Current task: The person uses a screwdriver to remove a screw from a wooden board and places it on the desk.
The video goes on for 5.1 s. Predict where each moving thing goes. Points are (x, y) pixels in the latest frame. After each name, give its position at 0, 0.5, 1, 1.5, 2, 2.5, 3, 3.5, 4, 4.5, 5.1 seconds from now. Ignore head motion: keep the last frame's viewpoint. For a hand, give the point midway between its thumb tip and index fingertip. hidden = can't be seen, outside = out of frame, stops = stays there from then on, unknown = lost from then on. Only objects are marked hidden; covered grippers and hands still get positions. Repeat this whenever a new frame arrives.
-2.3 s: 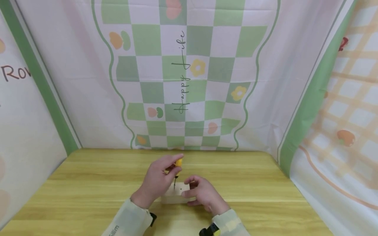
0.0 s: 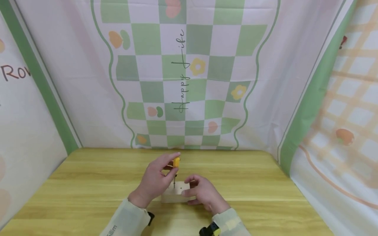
yellow-handled screwdriver: (175, 171) (174, 170) (174, 171) (160, 162) (127, 175) (127, 197) (129, 200) (129, 201) (130, 201) (129, 191) (129, 191)
left hand: (187, 162) (186, 162) (185, 162) (166, 147) (136, 158) (138, 182) (141, 186) (140, 187) (141, 185) (153, 167) (174, 183)

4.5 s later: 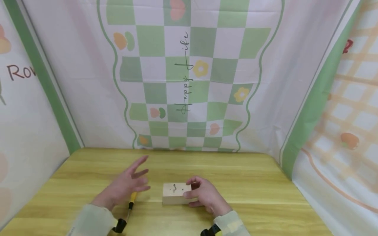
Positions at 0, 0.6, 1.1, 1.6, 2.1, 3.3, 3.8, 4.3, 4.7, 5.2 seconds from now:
small metal screw: (175, 187) (175, 187) (175, 187) (175, 187) (175, 187) (174, 186) (175, 185) (183, 173) (208, 164) (229, 183)
left hand: (155, 167) (176, 184) (177, 189) stops
right hand: (192, 190) (192, 190) (192, 190) (201, 177) (189, 174) (179, 184) (181, 183) (191, 168) (216, 159) (235, 178)

